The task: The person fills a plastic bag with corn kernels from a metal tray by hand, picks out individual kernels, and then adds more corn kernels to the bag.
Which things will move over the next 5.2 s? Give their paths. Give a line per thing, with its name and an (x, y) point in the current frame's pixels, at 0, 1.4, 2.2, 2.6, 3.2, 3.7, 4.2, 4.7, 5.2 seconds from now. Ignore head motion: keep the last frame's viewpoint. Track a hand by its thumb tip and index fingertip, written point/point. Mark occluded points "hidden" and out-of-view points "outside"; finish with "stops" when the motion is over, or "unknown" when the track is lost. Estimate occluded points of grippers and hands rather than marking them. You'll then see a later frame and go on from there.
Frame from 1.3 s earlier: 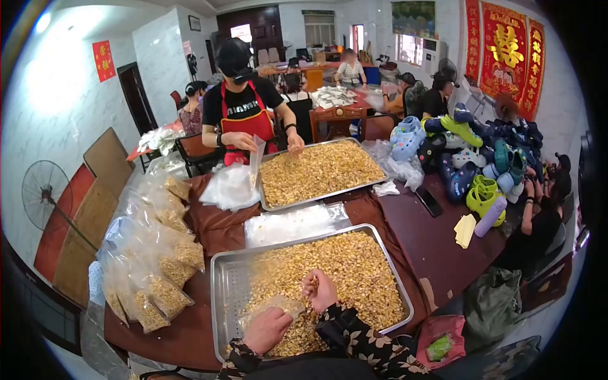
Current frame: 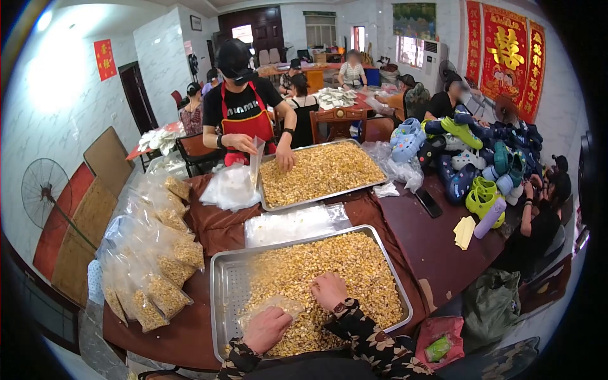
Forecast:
clear plastic bag partly filled with corn: (272, 312) (265, 315) stops
right hand: (312, 288)/(317, 284) (284, 308)/(281, 301) (286, 307)/(284, 303) (309, 293)/(309, 282) (309, 294)/(310, 286) (289, 307)/(285, 302) (307, 299)/(311, 288) (308, 299)/(310, 295) (288, 311)/(286, 305)

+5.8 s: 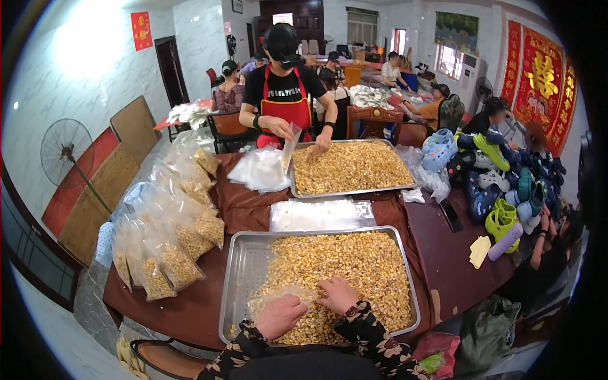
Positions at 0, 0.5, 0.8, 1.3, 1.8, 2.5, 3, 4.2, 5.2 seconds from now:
clear plastic bag partly filled with corn: (280, 301) (280, 301) (277, 302) (279, 302) (280, 301) (278, 299) (273, 292) (275, 298) (250, 306)
left hand: (303, 315)/(303, 311) (303, 315)/(303, 311) (303, 314)/(300, 311) (303, 314)/(300, 312) (303, 314)/(301, 312) (295, 312)/(296, 308) (279, 306)/(284, 301) (282, 311)/(286, 308) (238, 297)/(241, 292)
right hand: (320, 299)/(321, 286) (316, 286)/(316, 282) (303, 298)/(300, 293) (319, 295)/(319, 284) (317, 289)/(319, 286) (323, 288)/(322, 285) (327, 308)/(333, 297) (305, 292)/(301, 283) (338, 300)/(338, 292)

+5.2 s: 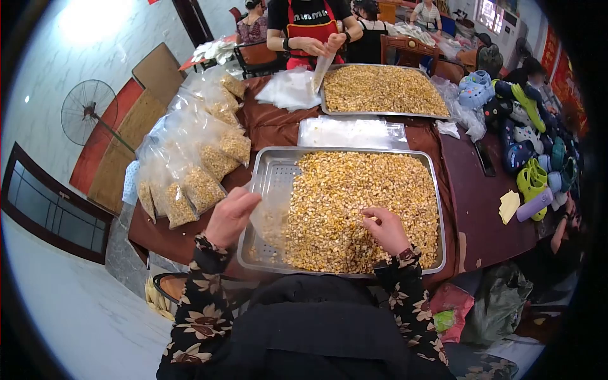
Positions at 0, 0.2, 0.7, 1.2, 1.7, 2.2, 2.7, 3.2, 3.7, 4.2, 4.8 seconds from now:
clear plastic bag partly filled with corn: (268, 217) (268, 213) (290, 212) (276, 210) (266, 225) (273, 222) (283, 221) (288, 207) stops
left hand: (255, 206)/(258, 200) (257, 202)/(260, 196) (292, 223)/(295, 219) (289, 221)/(287, 213) (263, 219)/(257, 216) (264, 239)/(267, 238) (278, 239)/(283, 237) (283, 228)/(293, 224) (287, 231)/(297, 227) stops
right hand: (365, 221)/(365, 212) (370, 224)/(373, 215) (360, 231)/(376, 217) (287, 224)/(295, 224) (282, 242)/(291, 243) (286, 241)/(286, 237) (315, 233)/(316, 224) (349, 232)/(360, 213) (319, 212)/(322, 205) (352, 209)/(354, 205) (347, 218)/(349, 214)

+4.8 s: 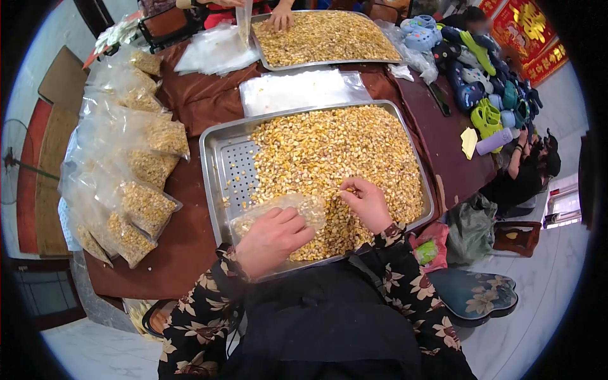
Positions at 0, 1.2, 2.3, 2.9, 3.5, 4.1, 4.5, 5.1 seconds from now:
right hand: (343, 196)/(343, 190) (347, 194)/(346, 184) (351, 203)/(351, 193) (328, 208)/(326, 192) (350, 212)/(353, 195) (326, 210)/(320, 199) (346, 205)/(347, 187) (348, 200)/(349, 190)

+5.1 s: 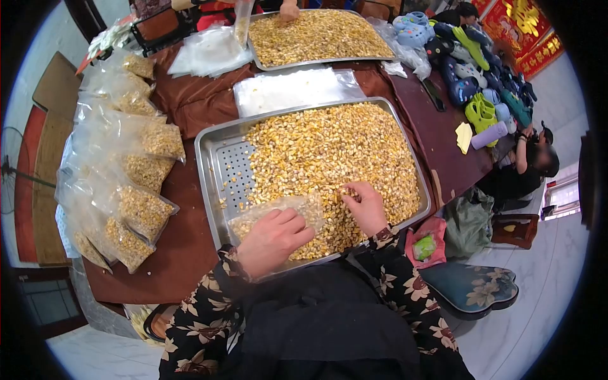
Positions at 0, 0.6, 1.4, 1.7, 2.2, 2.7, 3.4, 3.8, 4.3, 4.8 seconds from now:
right hand: (345, 197)/(345, 187) (328, 201)/(322, 189) (341, 192)/(340, 187) (316, 209)/(313, 202) (344, 201)/(354, 173) (343, 195)/(344, 187) (336, 197)/(333, 186) (349, 204)/(362, 182) (348, 196)/(348, 186) (330, 207)/(328, 194)

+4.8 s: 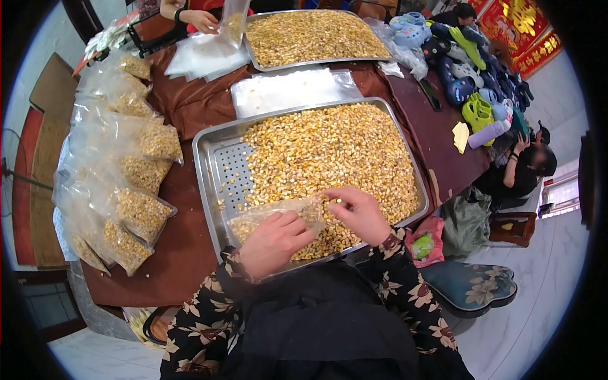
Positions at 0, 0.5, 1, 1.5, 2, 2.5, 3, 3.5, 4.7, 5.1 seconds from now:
right hand: (330, 208)/(327, 195) (348, 206)/(358, 188) (349, 196)/(351, 189) (328, 202)/(324, 195) (330, 204)/(334, 186) (330, 196)/(330, 192) (343, 202)/(342, 188) (334, 203)/(338, 188) (337, 214)/(343, 193) (338, 198)/(340, 191)

